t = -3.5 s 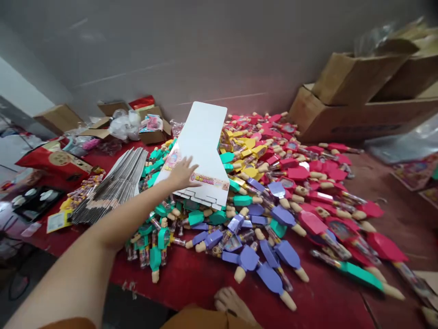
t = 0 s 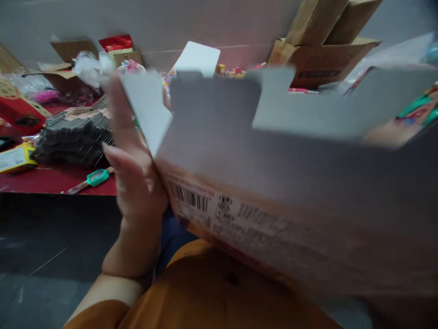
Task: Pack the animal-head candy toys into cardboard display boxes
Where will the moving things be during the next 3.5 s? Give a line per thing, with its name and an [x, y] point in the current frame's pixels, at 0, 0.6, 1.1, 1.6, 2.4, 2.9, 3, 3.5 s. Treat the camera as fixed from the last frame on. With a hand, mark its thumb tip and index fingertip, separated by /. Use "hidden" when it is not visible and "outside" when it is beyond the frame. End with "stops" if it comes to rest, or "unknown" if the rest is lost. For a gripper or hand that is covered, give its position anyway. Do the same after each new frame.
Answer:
white printed cardboard display box: hidden [224, 191] [213, 208] [215, 206] [223, 217] [221, 213] [222, 215] [222, 220]

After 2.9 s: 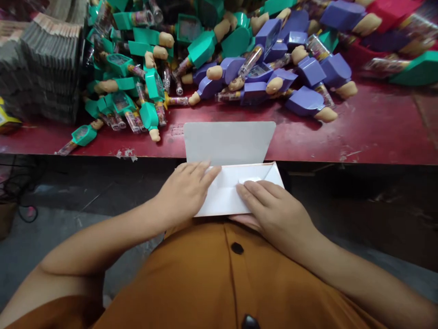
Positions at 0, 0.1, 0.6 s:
left hand: [205, 181]/[217, 167] [213, 179]/[216, 161] [234, 195]/[218, 186]
right hand: [232, 213]/[238, 189] [232, 214]/[237, 190] [240, 228]/[238, 211]

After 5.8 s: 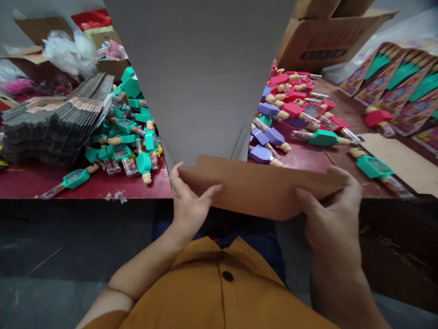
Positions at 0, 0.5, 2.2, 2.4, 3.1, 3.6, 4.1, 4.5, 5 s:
white printed cardboard display box: [204, 96] [204, 96] [207, 100] [217, 118] [250, 111] [258, 111] [237, 114] stops
brown cardboard insert: [257, 187] [268, 167] [181, 151] [204, 182] [232, 189] [238, 185] [235, 175] [233, 177] [229, 178]
left hand: [219, 183]/[187, 163] [214, 177]/[203, 162] [151, 176]/[138, 168] [179, 199]/[169, 193] [192, 188]/[199, 183] [203, 178]/[208, 168] [219, 164]/[220, 162] [223, 171]/[220, 157] [227, 194]/[223, 170]
right hand: [284, 189]/[309, 169] [299, 197]/[297, 172] [219, 204]/[218, 198] [255, 191]/[262, 172] unknown

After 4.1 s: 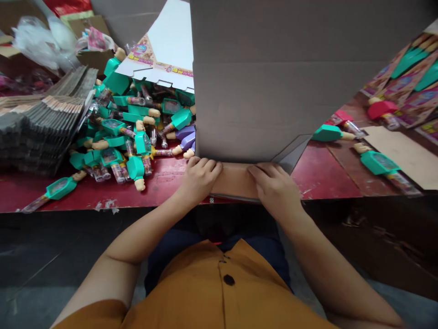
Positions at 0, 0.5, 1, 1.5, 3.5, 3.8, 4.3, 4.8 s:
white printed cardboard display box: [260, 105] [260, 105] [260, 105] [260, 105] [260, 105] [260, 105] [222, 142] [217, 112]
brown cardboard insert: [236, 180] [234, 180] [228, 181] [225, 176] [219, 184] stops
green animal-head candy toy: [136, 168] [136, 168] [136, 168] [136, 168] [136, 168] [135, 170] [96, 185] [212, 215]
left hand: [218, 169]/[219, 166] [223, 176]/[218, 160] [228, 199]/[222, 173] [224, 194]/[221, 177] [146, 190]/[138, 187] [141, 189]/[133, 183] [66, 200]/[82, 199] [212, 206]/[205, 195]
right hand: [256, 175]/[245, 171] [247, 166]/[238, 169] [236, 171]/[231, 173] [230, 186]/[233, 175] unknown

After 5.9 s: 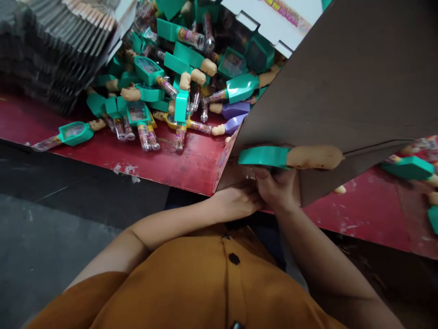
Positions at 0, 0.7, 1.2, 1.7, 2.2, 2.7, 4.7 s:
white printed cardboard display box: [315, 114] [334, 106] [367, 91] [383, 95] [348, 104] [322, 113] [327, 114]
green animal-head candy toy: [264, 156] [254, 147] [252, 142] [253, 139] stops
green animal-head candy toy: [181, 105] [181, 105] [181, 105] [183, 134] [212, 145] [248, 160] [255, 155]
green animal-head candy toy: [138, 112] [138, 112] [138, 112] [138, 112] [138, 112] [138, 112] [267, 189]
left hand: [257, 203]/[261, 202] [257, 200]/[268, 197] [258, 207]/[269, 206] [186, 162]/[188, 152] [230, 202]/[236, 197] [229, 204]/[234, 200] [222, 186]/[222, 175]
right hand: [251, 165]/[249, 166] [255, 161]/[277, 132] [274, 137]/[275, 117] [280, 206]/[307, 184] unknown

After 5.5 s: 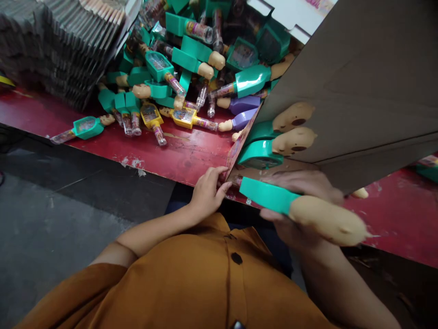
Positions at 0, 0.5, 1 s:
white printed cardboard display box: [335, 105] [352, 108] hidden
green animal-head candy toy: [277, 181] [273, 175] [293, 147]
left hand: [227, 181]/[228, 170] [228, 181]/[230, 168] [279, 184]/[343, 158]

